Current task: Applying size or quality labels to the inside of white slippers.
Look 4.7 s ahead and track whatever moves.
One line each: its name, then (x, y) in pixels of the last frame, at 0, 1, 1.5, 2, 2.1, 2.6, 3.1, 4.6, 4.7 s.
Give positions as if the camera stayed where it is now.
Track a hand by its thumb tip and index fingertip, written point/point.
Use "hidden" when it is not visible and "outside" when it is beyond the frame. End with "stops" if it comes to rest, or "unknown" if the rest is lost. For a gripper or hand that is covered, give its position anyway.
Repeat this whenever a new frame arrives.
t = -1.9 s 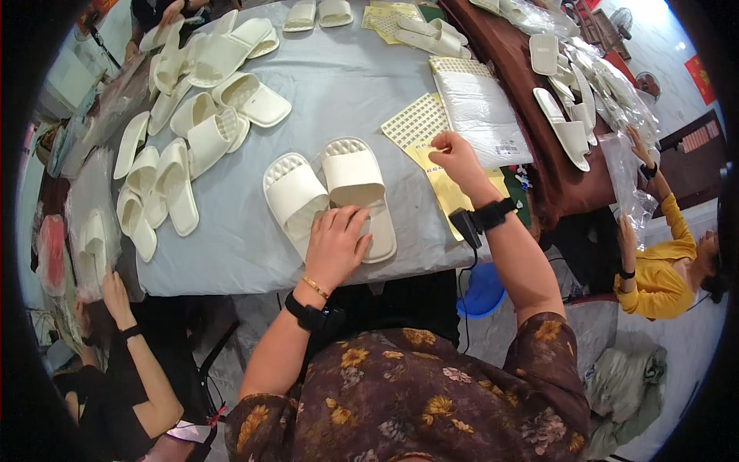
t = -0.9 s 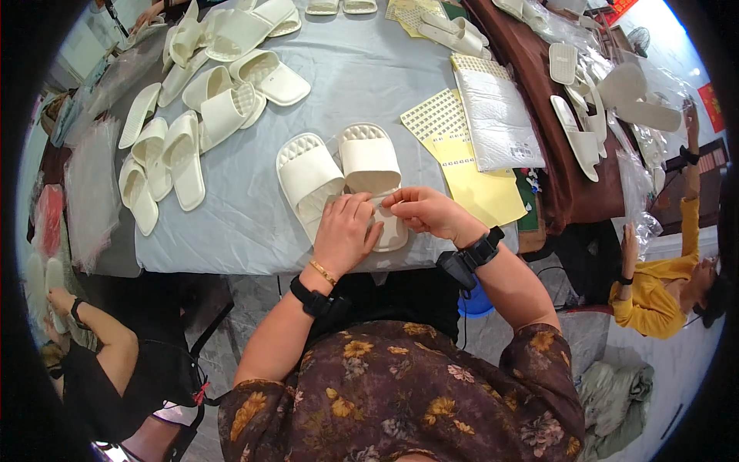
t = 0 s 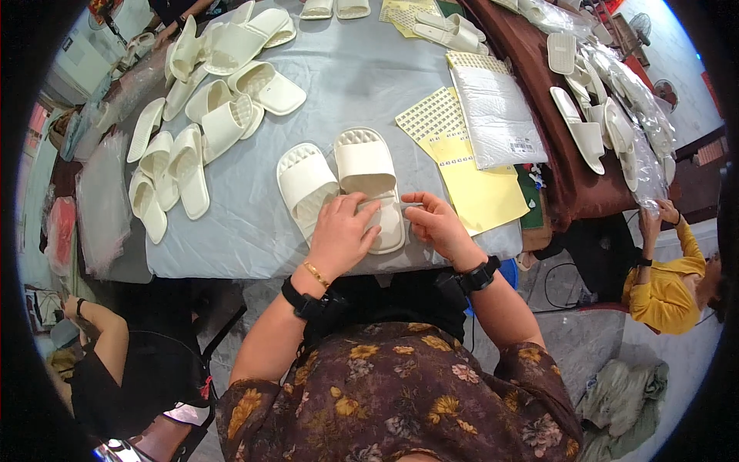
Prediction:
white slipper: (309, 194) (200, 148) (186, 175) (186, 175) (186, 175) (186, 175) (186, 175) hidden hidden
white slipper: (369, 187) (252, 144) (208, 138) stops
white slipper: hidden hidden hidden hidden hidden (557, 114) (313, 163) (313, 200) (314, 200)
white slipper: (577, 129) (577, 129) (577, 129) (569, 126) (575, 126) (528, 69) (379, 168) (368, 198) (367, 198)
left hand: (373, 227)/(376, 204) (254, 147)/(229, 138) (268, 207)/(254, 182) (309, 239)/(298, 216) (313, 240)/(303, 216) (307, 225)/(300, 205) (287, 226)/(298, 232) (327, 242)/(318, 220) (336, 242)/(329, 219)
right hand: (407, 210)/(402, 200) (410, 210)/(403, 201) (531, 161)/(529, 151) (587, 156)/(590, 162) (594, 154)/(593, 159) (613, 127)/(601, 116) (426, 143)/(426, 137) (393, 203)/(399, 182) (391, 206)/(399, 185)

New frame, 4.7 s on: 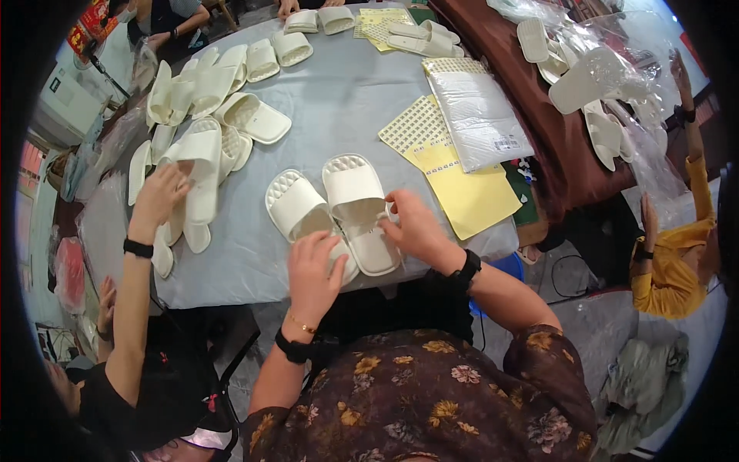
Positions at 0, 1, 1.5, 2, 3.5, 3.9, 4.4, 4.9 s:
white plastic packet of label sheets: (478, 115) (478, 115) (475, 116) (474, 93) (472, 91) (472, 90) (479, 112) (479, 112)
yellow label sheet: hidden hidden hidden hidden (504, 116) (487, 119) (414, 150) (417, 149)
left hand: (335, 259)/(326, 238) (367, 256)/(369, 232) (369, 259)/(370, 233) unknown
right hand: (385, 219)/(390, 198) (414, 190)/(414, 183) (488, 166)/(491, 156) (506, 118)/(505, 110) (513, 118)/(513, 119) (521, 121)/(522, 121) (426, 191)/(423, 185) (432, 194)/(426, 171)

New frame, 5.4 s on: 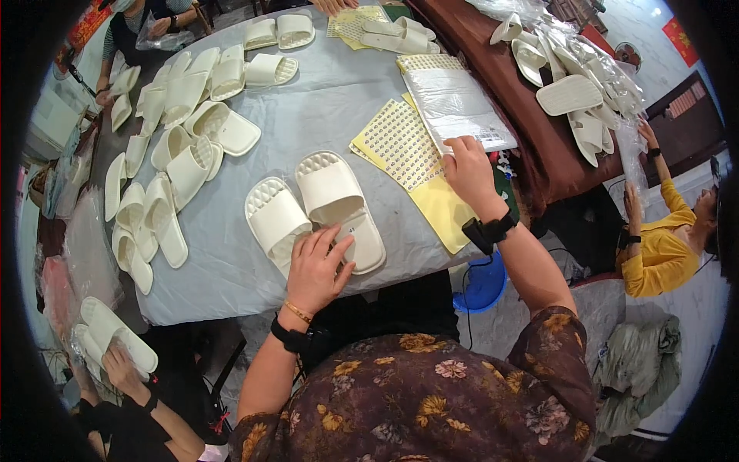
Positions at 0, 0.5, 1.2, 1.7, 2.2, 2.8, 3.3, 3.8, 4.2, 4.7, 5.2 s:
white slipper: (281, 225) (282, 225) (281, 225) (282, 226) (283, 225) (286, 224) (285, 229) (287, 236) (281, 222) (147, 163) (179, 167)
white slipper: (339, 211) (339, 211) (339, 212) (339, 212) (338, 211) (340, 210) (339, 212) (339, 212) (332, 210) (186, 151) (207, 144)
small size sticker: hidden hidden hidden (389, 170) (368, 225) (357, 230) (355, 229) (354, 228) hidden hidden hidden
left hand: (350, 264)/(349, 239) (349, 265)/(349, 239) (349, 265)/(349, 238) (350, 265)/(348, 238) (352, 263)/(349, 239) (353, 263)/(348, 236) (353, 261)/(353, 230) (322, 258)/(314, 236) (340, 226)/(312, 215) (187, 171)/(172, 153) unknown
right hand: (445, 159)/(446, 151) (409, 171)/(406, 167) (396, 172)/(390, 167) (396, 174)/(393, 168) (375, 228)/(374, 220) (364, 236)/(361, 227) (375, 236)/(372, 218) (383, 228)/(380, 214) (386, 229)/(384, 218) (379, 226)/(375, 217) (572, 155)/(577, 154)

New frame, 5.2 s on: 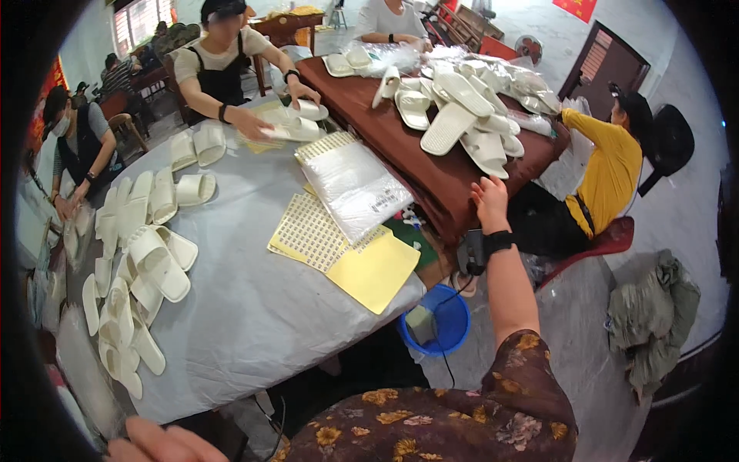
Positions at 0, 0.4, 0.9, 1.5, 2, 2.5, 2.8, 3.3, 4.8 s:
white slipper: hidden hidden hidden (501, 146) (501, 158) (368, 123) (207, 240) (221, 271) (228, 300)
white slipper: (485, 150) (482, 145) (505, 149) (515, 120) (507, 119) (350, 180) (265, 291) (264, 266) (269, 279)
right hand: (478, 176)/(485, 171) (491, 160)/(493, 156) (516, 165)/(512, 169) (566, 125)/(562, 129) (575, 125)/(570, 123) (510, 118)/(493, 114) (313, 209)/(300, 209) (297, 286)/(305, 253) (309, 302)/(298, 292)

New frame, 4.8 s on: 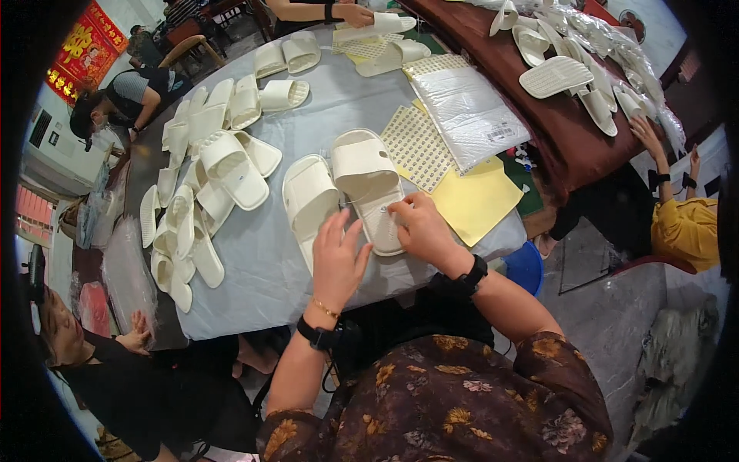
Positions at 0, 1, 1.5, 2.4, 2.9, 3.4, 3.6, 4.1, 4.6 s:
small size sticker: hidden hidden hidden (464, 181) (389, 212) (382, 214) stops
left hand: (364, 245)/(353, 219) (386, 240)/(382, 214) (387, 241)/(382, 216) (386, 241)/(380, 214) (390, 238)/(375, 214) (389, 239)/(374, 213) (388, 239)/(377, 214) (389, 237)/(384, 210) (364, 220)/(346, 200)
right hand: (404, 225)/(394, 211) (466, 179)/(465, 173) (466, 181)/(466, 176) (466, 186)/(469, 178) (397, 220)/(394, 211) (390, 220)/(388, 213) (390, 221)/(388, 212) (407, 224)/(408, 210) (410, 221)/(408, 211)

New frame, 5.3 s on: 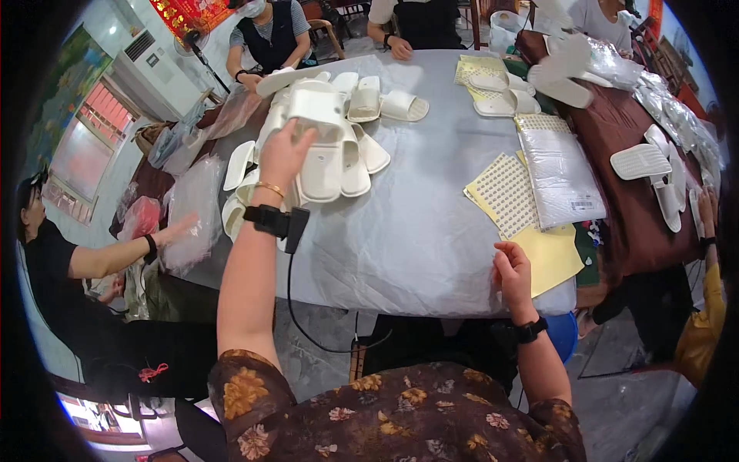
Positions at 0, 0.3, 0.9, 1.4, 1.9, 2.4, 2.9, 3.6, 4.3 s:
white slipper: (284, 139) (316, 164) stops
white slipper: (320, 141) (346, 155) stops
white slipper: hidden hidden (665, 142) (665, 142) (665, 142) (632, 170) (442, 252) (422, 230) (420, 255)
white slipper: (641, 162) (641, 162) (641, 162) (642, 163) (644, 170) (674, 152) (469, 211) (469, 235) (478, 234)
left hand: (321, 135)/(302, 129) (356, 214)/(347, 192) (389, 257)/(380, 237) (393, 254)/(384, 234) (396, 258)/(387, 237) (416, 255)/(404, 225) (416, 248)/(397, 225) (452, 271)/(445, 232) (407, 247)/(397, 208)
right hand: (494, 256)/(493, 248) (547, 237)/(541, 234) (622, 179)/(623, 169) (636, 174)/(637, 170) (631, 173)/(635, 170) (683, 209)/(683, 188) (531, 248)/(516, 230) (458, 277)/(503, 231) (493, 253)/(499, 230)

